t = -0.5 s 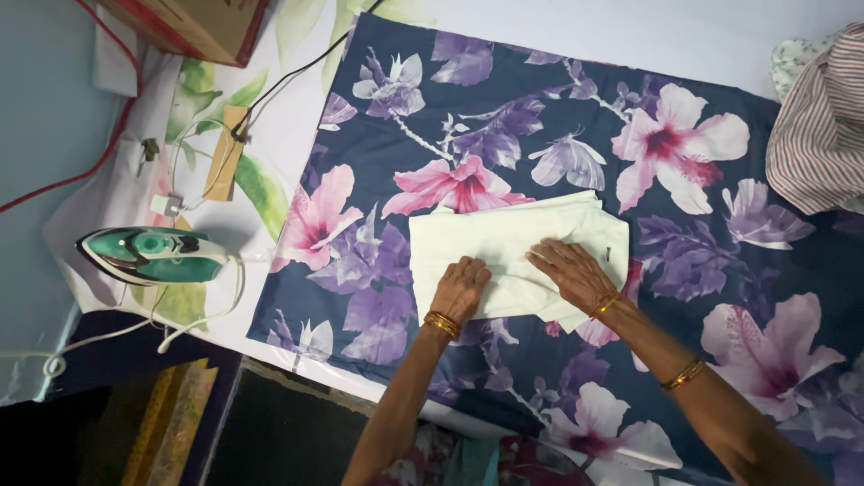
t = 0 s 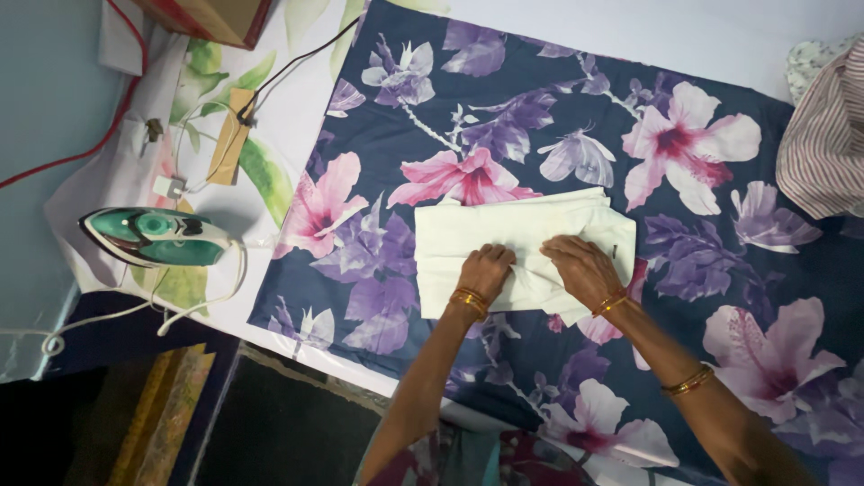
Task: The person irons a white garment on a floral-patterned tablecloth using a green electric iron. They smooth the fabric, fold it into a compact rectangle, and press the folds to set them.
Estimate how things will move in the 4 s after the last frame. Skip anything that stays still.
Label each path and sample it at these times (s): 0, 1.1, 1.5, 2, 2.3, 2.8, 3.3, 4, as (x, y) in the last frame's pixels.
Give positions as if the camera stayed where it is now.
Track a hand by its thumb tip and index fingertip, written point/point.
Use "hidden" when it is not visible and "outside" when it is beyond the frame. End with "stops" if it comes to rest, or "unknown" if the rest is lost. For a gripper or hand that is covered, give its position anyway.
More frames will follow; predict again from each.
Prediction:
left hand: (507, 267)/(512, 260) (571, 270)/(568, 264) (581, 272)/(569, 268) (579, 280)/(570, 275) (576, 265)/(565, 260) (562, 239)/(555, 225) (573, 255)/(581, 233) (566, 260)/(571, 235)
right hand: (560, 263)/(543, 251) (593, 285)/(594, 265) (615, 282)/(613, 277) (605, 278)/(607, 277) (600, 286)/(602, 278) (596, 278)/(603, 273) (587, 277)/(593, 269) (602, 239)/(600, 250)

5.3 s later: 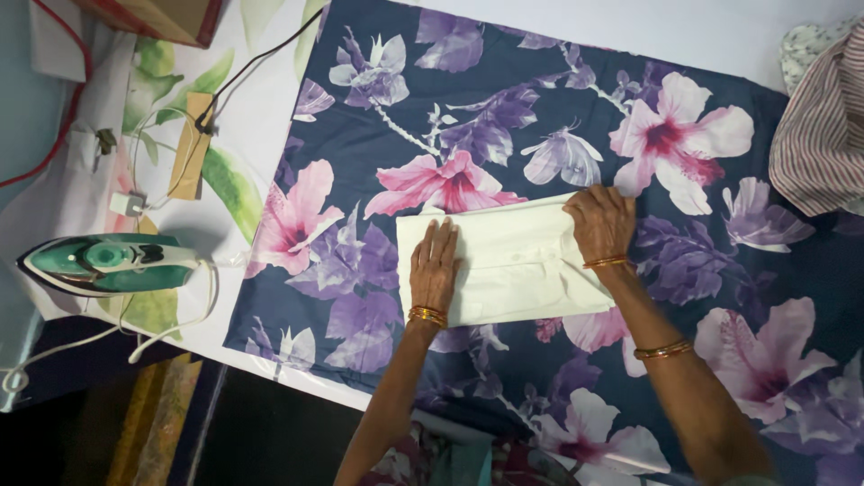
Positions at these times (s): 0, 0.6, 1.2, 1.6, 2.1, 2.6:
left hand: (457, 261)/(454, 229) (425, 279)/(423, 268) (428, 286)/(421, 276) (429, 290)/(432, 272) (431, 279)/(427, 274) (430, 293)/(420, 266)
right hand: (563, 206)/(573, 206) (566, 245)/(554, 244) (553, 274)/(564, 269) (568, 289)/(563, 280) (564, 276)/(561, 257) (572, 277)/(580, 278)

